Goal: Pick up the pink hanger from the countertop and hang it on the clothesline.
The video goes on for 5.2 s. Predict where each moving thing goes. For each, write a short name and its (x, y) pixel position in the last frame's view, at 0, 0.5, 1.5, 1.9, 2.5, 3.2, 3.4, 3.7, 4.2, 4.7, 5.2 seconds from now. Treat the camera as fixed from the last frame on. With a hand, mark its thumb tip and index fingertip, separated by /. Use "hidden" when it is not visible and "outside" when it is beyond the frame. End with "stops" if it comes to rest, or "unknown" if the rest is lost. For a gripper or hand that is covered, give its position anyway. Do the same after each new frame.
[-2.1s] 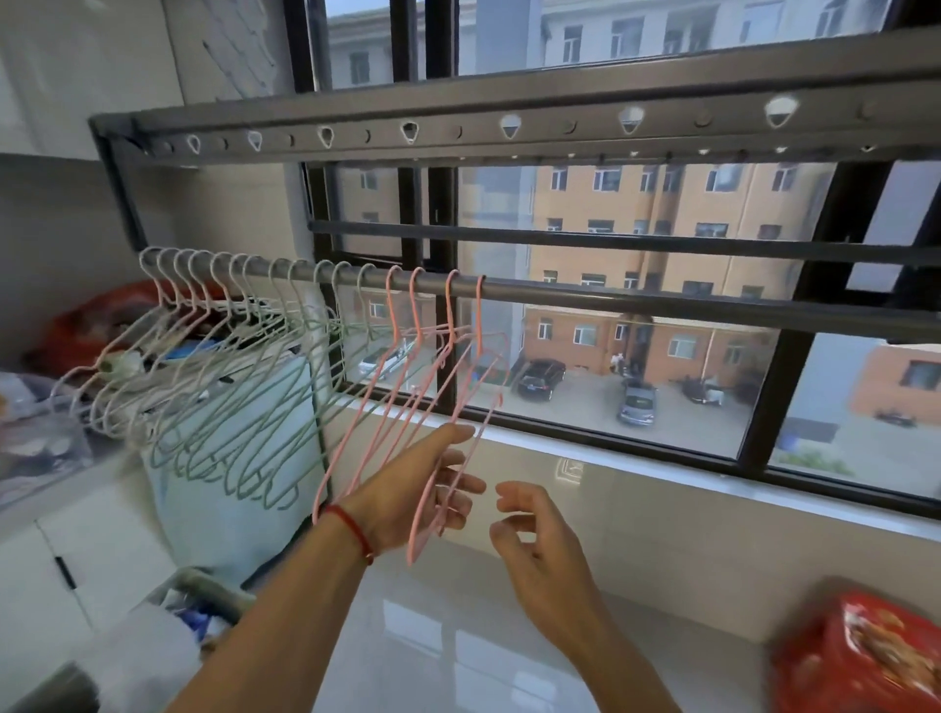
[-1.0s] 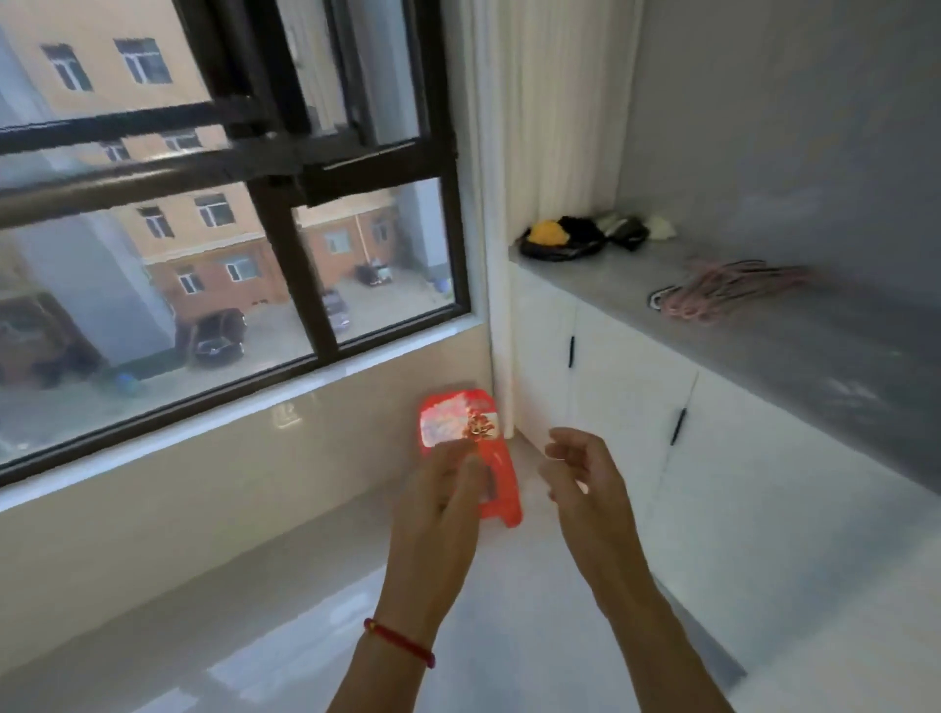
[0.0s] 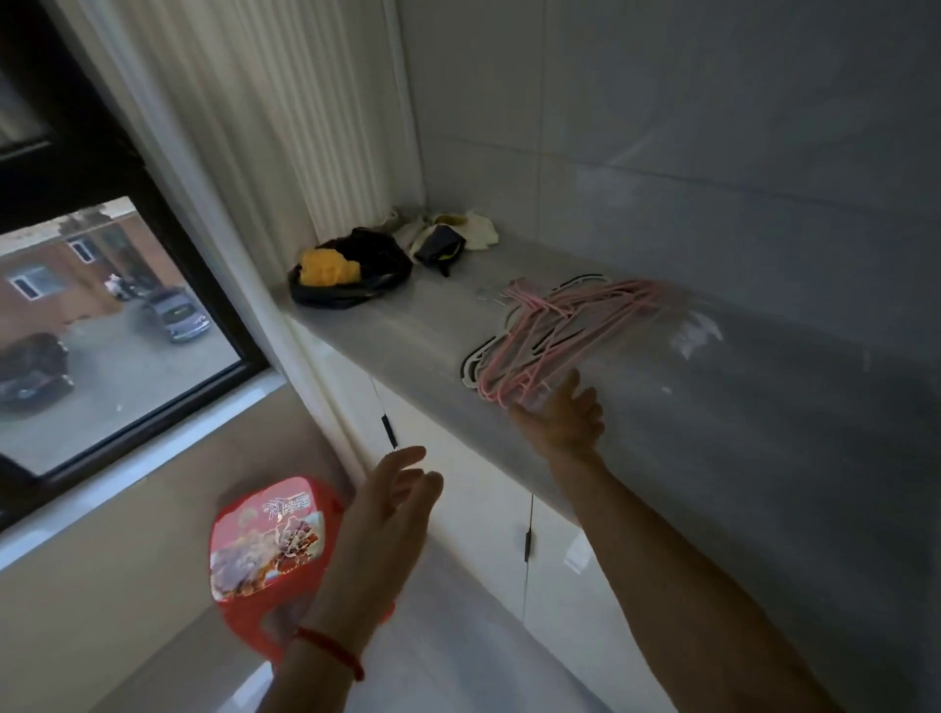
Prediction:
left hand: (430, 473)/(432, 447) (433, 517)/(431, 485) unknown
right hand: (507, 402)/(578, 374) (531, 405)/(628, 379) unknown

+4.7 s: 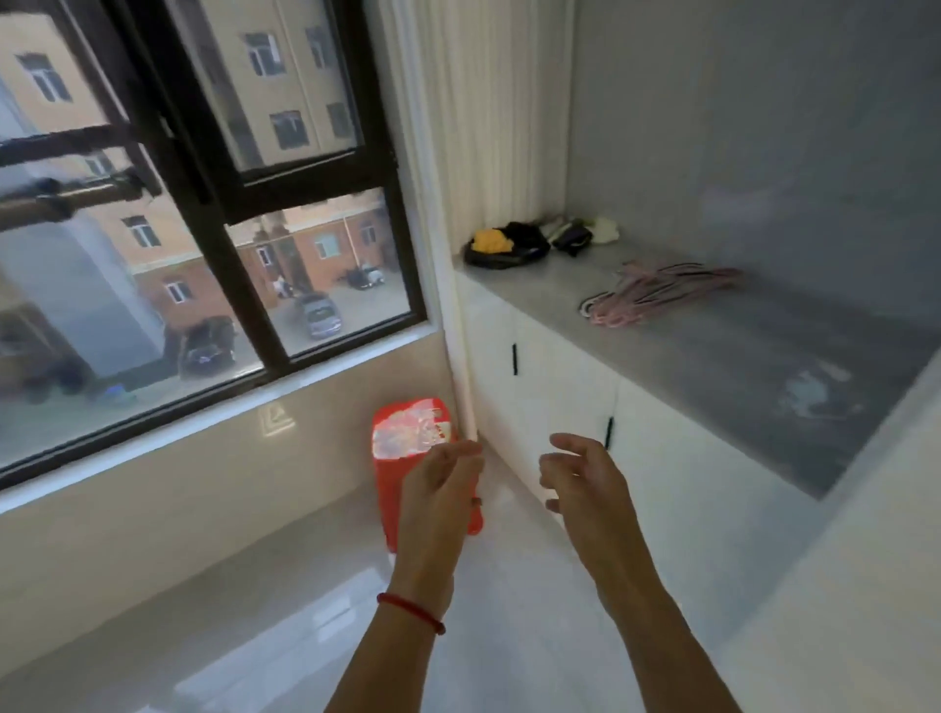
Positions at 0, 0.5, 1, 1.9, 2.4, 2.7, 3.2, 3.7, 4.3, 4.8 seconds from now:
pink hanger: hidden (628, 258) (642, 273) (615, 284) (461, 463) outside outside hidden outside hidden
left hand: (473, 462)/(485, 450) (553, 331)/(558, 323) (577, 291)/(578, 288) (582, 359)/(586, 359) (503, 492)/(489, 470) (291, 692)/(266, 670) outside unknown
right hand: (543, 453)/(547, 436) (606, 367)/(610, 357) (595, 321)/(646, 317) (595, 374)/(650, 313) (511, 541)/(508, 501) (369, 689)/(362, 683) outside unknown

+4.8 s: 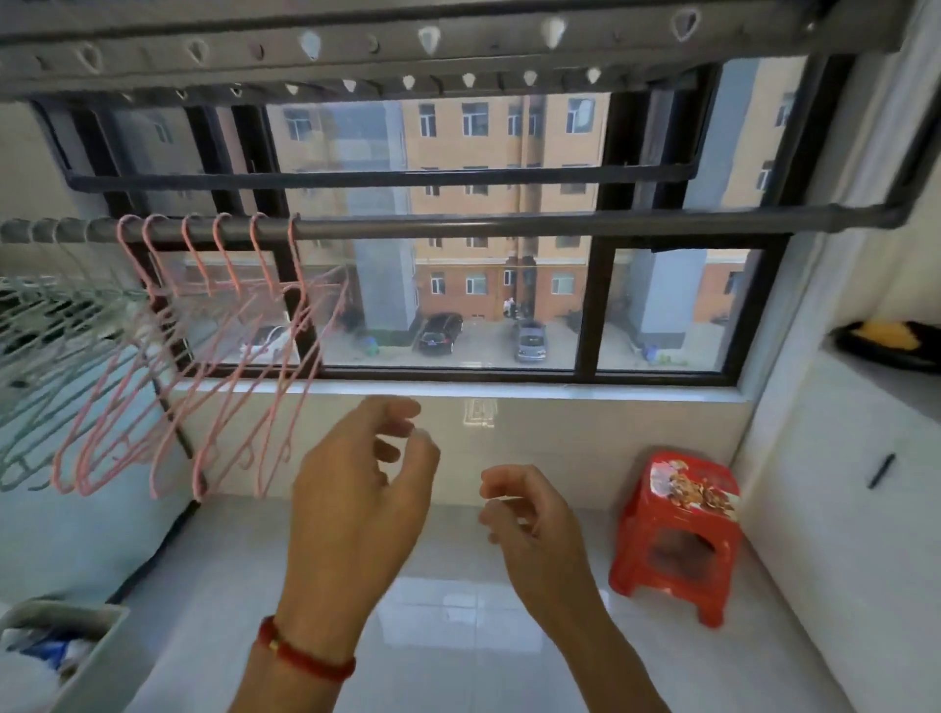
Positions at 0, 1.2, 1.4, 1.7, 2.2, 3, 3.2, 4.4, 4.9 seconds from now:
pink hanger: hidden outside outside outside outside outside outside (344, 368) (331, 352)
left hand: (421, 425)/(425, 406) outside outside outside outside outside outside (351, 376)/(368, 418) (343, 359)/(351, 405)
right hand: (495, 507)/(482, 484) outside outside outside outside outside outside (423, 487)/(417, 480) (421, 503)/(411, 500)

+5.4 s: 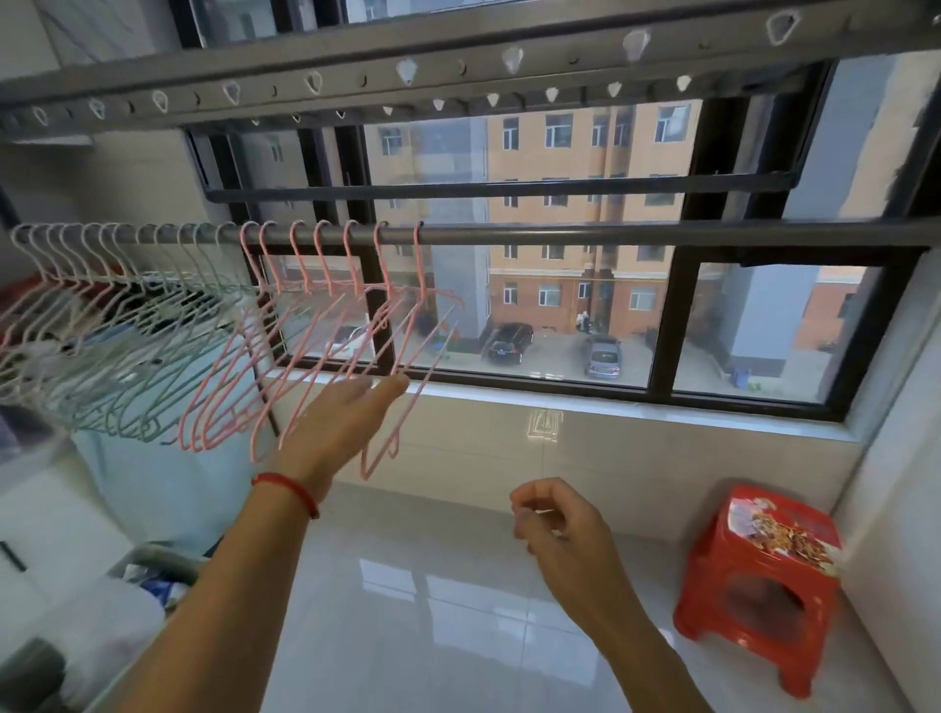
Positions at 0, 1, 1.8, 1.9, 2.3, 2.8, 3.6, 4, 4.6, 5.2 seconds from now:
pink hanger: (415, 357) hidden hidden hidden hidden hidden hidden hidden hidden (457, 327)
pink hanger: hidden outside outside outside outside outside outside outside (713, 486) (457, 346)
left hand: (410, 375)/(388, 386) outside outside outside outside outside outside outside (723, 601)/(707, 579) (435, 353)/(451, 378)
right hand: (520, 510)/(512, 504) outside outside outside outside outside outside outside (730, 496)/(666, 478) (551, 512)/(541, 518)

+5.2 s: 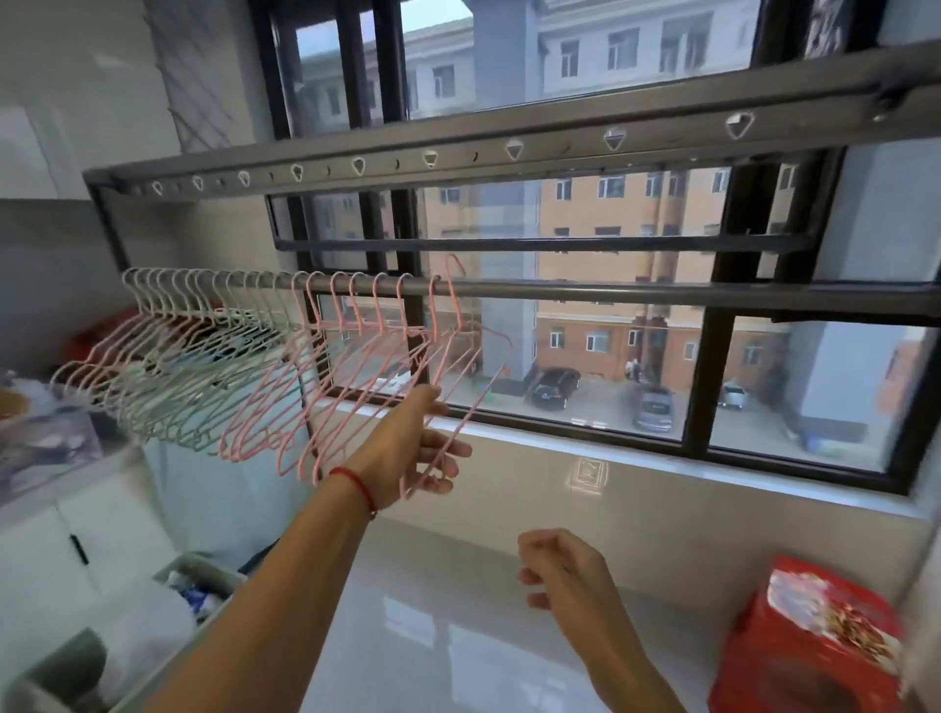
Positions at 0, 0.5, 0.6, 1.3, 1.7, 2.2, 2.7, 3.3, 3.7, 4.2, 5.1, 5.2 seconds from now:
pink hanger: hidden hidden hidden hidden hidden outside outside outside outside outside outside (916, 616)
left hand: (435, 390)/(450, 413) (442, 396)/(447, 417) (446, 396)/(450, 416) (491, 424)/(457, 399) (922, 575)/(924, 564) outside outside outside outside outside outside/(921, 671) (927, 659)/(868, 652)
right hand: (529, 542)/(519, 547) (547, 579)/(536, 575) (554, 587)/(541, 579) (720, 628)/(708, 621) outside outside outside outside outside outside outside outside/(922, 658)

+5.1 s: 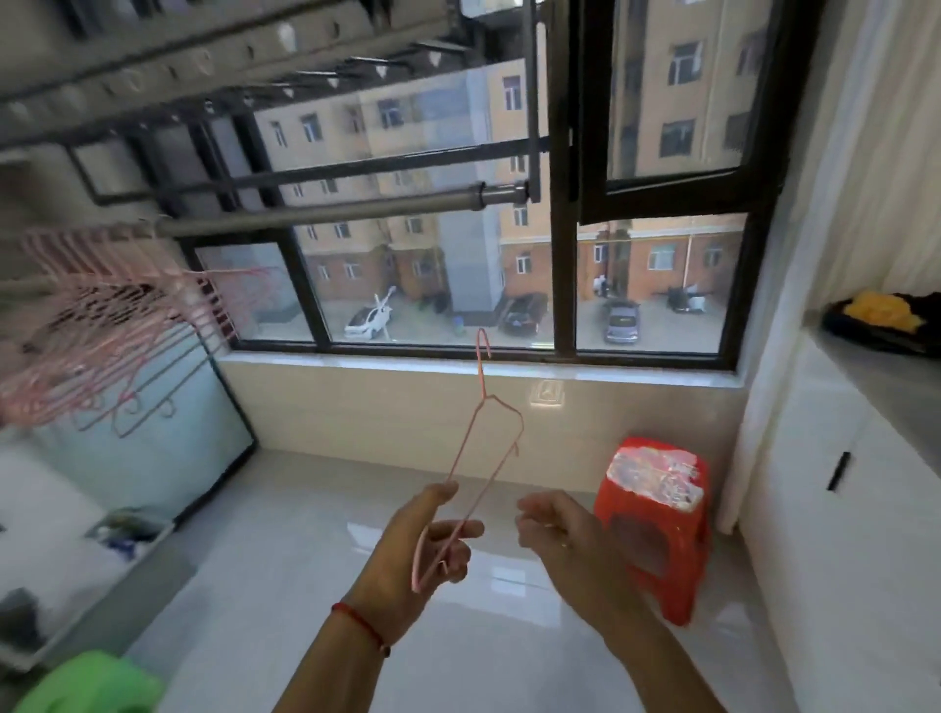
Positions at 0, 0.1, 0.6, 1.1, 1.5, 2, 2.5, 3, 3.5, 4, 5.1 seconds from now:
pink hanger: (473, 463) (415, 453) (146, 364) (127, 317) (156, 322) (146, 325) (177, 338) hidden hidden hidden hidden
left hand: (452, 488)/(462, 493) (396, 480)/(415, 485) (108, 400)/(166, 396) (105, 333)/(155, 343) (132, 334)/(173, 344) (120, 348)/(152, 354) (329, 443)/(337, 430) (758, 524)/(768, 511) outside outside outside
right hand: (523, 523)/(516, 509) (456, 496)/(453, 483) (206, 422)/(204, 407) (200, 422)/(190, 414) (211, 465)/(200, 454) (215, 438)/(206, 426) (363, 443)/(367, 431) (841, 553)/(841, 542) outside outside outside

